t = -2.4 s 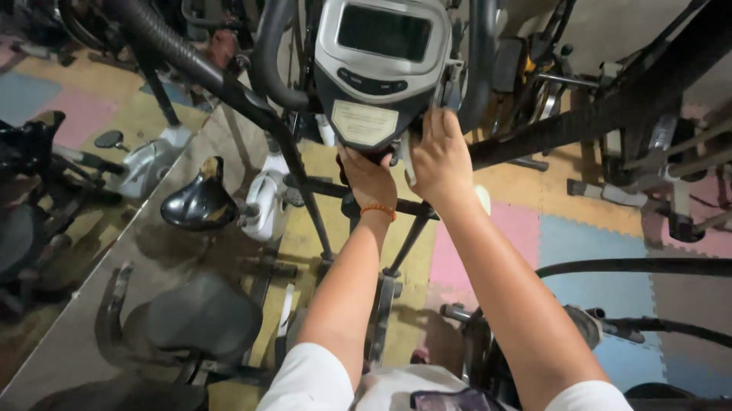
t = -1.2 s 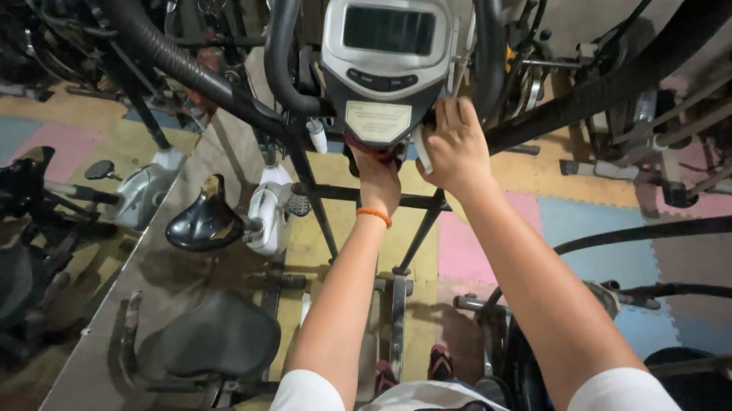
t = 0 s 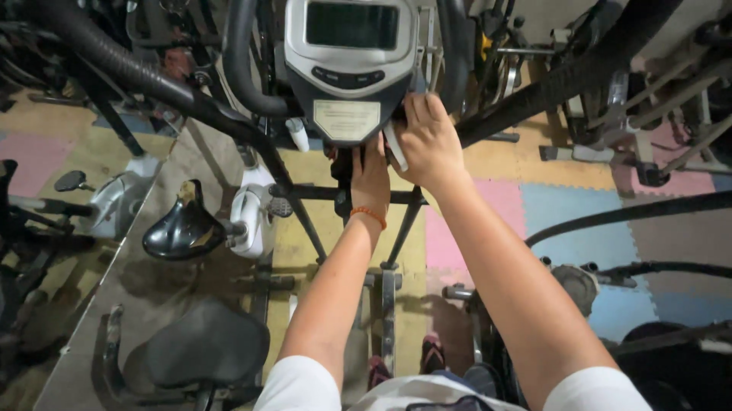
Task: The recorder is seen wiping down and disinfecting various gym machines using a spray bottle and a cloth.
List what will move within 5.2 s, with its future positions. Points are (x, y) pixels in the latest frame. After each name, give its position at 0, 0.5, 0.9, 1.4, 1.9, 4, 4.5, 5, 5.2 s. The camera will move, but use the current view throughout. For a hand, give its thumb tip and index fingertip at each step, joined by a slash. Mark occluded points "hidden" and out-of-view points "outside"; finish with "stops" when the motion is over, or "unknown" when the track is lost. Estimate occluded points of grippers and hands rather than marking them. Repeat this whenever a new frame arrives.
red and black cloth: (343, 160) (350, 184) (355, 181) (359, 180) (347, 180) (296, 230) (253, 297) (237, 349) (238, 375)
pale yellow spray bottle with white nozzle: (409, 162) (416, 175) (417, 177) (420, 180) (413, 172) hidden hidden (411, 239) (376, 296)
left hand: (386, 168)/(383, 147) (370, 199)/(373, 191) (349, 196)/(350, 181) (363, 185)/(356, 184) (362, 187)/(350, 187) (298, 244)/(285, 239) (259, 306)/(240, 304) (243, 363)/(228, 360) (244, 386)/(228, 386)
right hand: (398, 160)/(406, 128) (403, 156)/(427, 132) unknown

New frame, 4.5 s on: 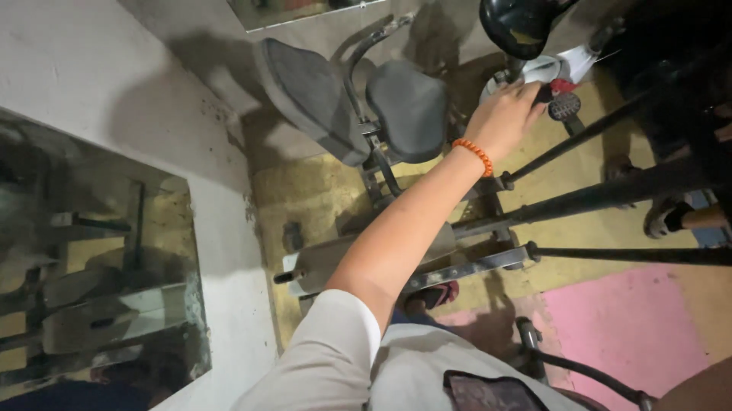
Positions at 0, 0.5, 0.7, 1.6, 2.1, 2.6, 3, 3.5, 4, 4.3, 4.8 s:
red and black cloth: (552, 90) (501, 101) (480, 114) (414, 150) (383, 156) (360, 160) (355, 155) (321, 161) (286, 156) (301, 170) (299, 153)
pale yellow spray bottle with white nozzle: hidden (675, 242) (586, 222) (430, 253) (413, 245) (412, 235) (418, 231) (391, 233) (343, 241) (334, 247) (347, 235)
left hand: (543, 101)/(537, 82) (489, 114)/(484, 100) (471, 125)/(465, 112) (407, 163)/(399, 147) (380, 170)/(373, 154) (357, 172)/(349, 156) (352, 168)/(344, 151) (310, 171)/(308, 152) (275, 167)/(276, 147) (289, 177)/(289, 161) (292, 164)/(288, 163)

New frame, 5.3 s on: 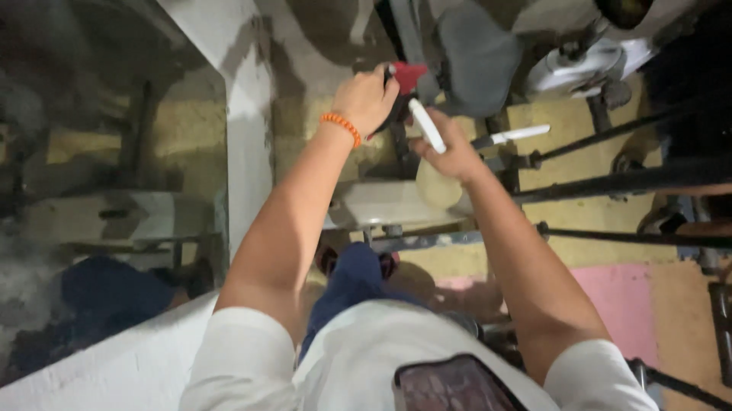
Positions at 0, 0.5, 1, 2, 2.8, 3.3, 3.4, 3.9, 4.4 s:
red and black cloth: (400, 80) (441, 85) (439, 76) (467, 53) (458, 16) outside outside outside outside
pale yellow spray bottle with white nozzle: (436, 163) (458, 171) (456, 155) (481, 124) (465, 84) (426, 25) (423, 25) (419, 30) (435, 41)
left hand: (390, 85)/(384, 79) (429, 87)/(417, 89) (429, 82)/(421, 80) (458, 53)/(467, 17) (451, 1)/outside outside outside outside outside
right hand: (417, 149)/(410, 126) (444, 154)/(435, 128) (445, 133)/(440, 107) (475, 95)/(485, 55) (452, 59)/(455, 23) (421, 4)/outside (420, 4)/outside (412, 1)/outside (415, 39)/(434, 8)

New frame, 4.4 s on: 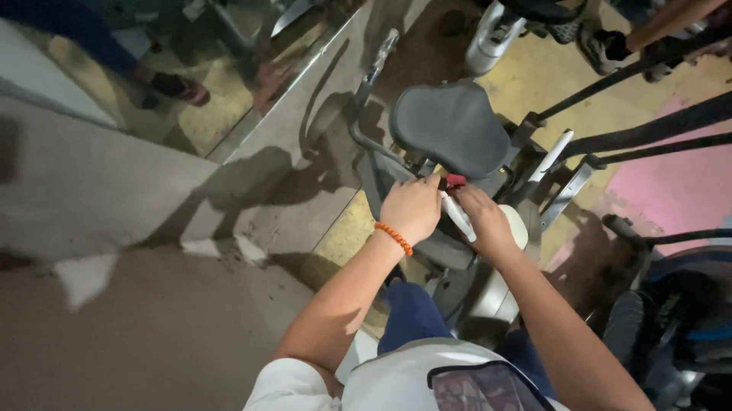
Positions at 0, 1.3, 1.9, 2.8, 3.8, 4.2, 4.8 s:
red and black cloth: (450, 183) (444, 168) (441, 174) (438, 189) (473, 151) (488, 156) (505, 121)
pale yellow spray bottle with white nozzle: (489, 223) (491, 217) (490, 215) (484, 218) (481, 197) (480, 192) (500, 158)
left hand: (436, 192)/(435, 188) (431, 183)/(430, 167) (430, 185)/(429, 175) (429, 197)/(423, 196) (449, 138)/(454, 125) (482, 135)/(487, 121) (487, 140)/(502, 130)
right hand: (464, 229)/(455, 193) (456, 221)/(457, 186) (459, 222)/(454, 184) (460, 230)/(445, 190) (513, 163)/(529, 167) (509, 167)/(527, 132) (510, 129)/(579, 106)

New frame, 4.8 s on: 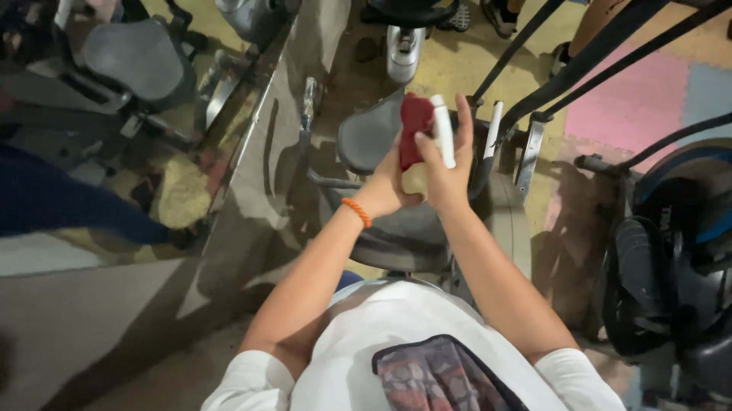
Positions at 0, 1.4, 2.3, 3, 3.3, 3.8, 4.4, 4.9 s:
red and black cloth: (415, 128) (452, 90) (449, 207) (443, 210) (453, 217) (469, 224) (394, 235) (394, 236)
pale yellow spray bottle with white nozzle: (426, 160) (391, 156) (317, 172) (337, 197) (329, 184) (328, 176) (326, 197) (320, 209)
left hand: (409, 149)/(421, 134) (387, 187)/(370, 102) (329, 171)/(350, 136) (356, 216)/(375, 210) (346, 206)/(357, 203) (338, 202)/(355, 203) (341, 221)/(364, 214) (339, 223)/(358, 211)
right hand: (419, 134)/(466, 94) (500, 101)/(503, 82) (469, 221)/(468, 212) (468, 218)/(462, 213) (478, 231)/(478, 224) (493, 244)/(497, 235) (373, 228)/(381, 236) (396, 231)/(403, 243)

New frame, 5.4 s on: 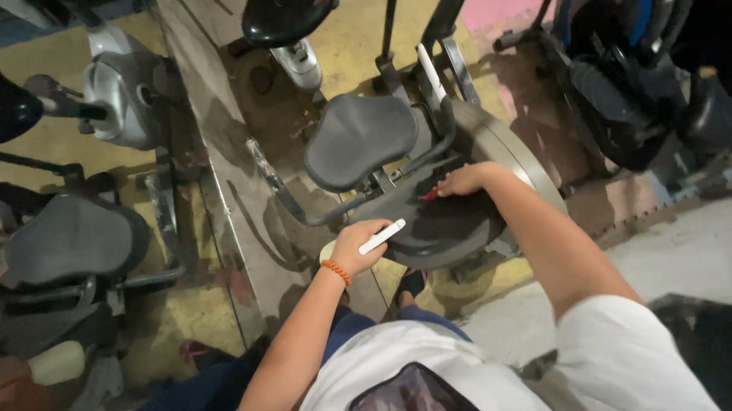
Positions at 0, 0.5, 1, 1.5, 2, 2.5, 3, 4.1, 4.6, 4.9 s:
red and black cloth: (438, 186) (452, 173) (462, 196) (421, 182) (444, 180) (425, 180) (464, 209) (448, 220) (441, 232) (492, 198)
pale yellow spray bottle with white nozzle: (358, 244) (363, 237) (364, 235) (360, 239) (364, 235) (364, 238) (364, 237) (358, 215) (370, 209) (399, 211)
left hand: (386, 245)/(393, 225) (389, 235)/(394, 217) (392, 228)/(396, 215) (390, 229)/(393, 214) (394, 229)/(400, 212) (392, 232)/(395, 218) (396, 230)/(397, 217) (381, 223)/(393, 201) (390, 219)/(409, 201) (433, 229)/(443, 209)
right hand: (439, 192)/(440, 188) (459, 172)/(453, 177) (461, 189)/(459, 197) (430, 183)/(420, 177) (444, 183)/(432, 183) (427, 185)/(423, 182) (453, 200)/(449, 213) (407, 241)/(414, 224) (411, 252)/(414, 234) (499, 208)/(505, 186)

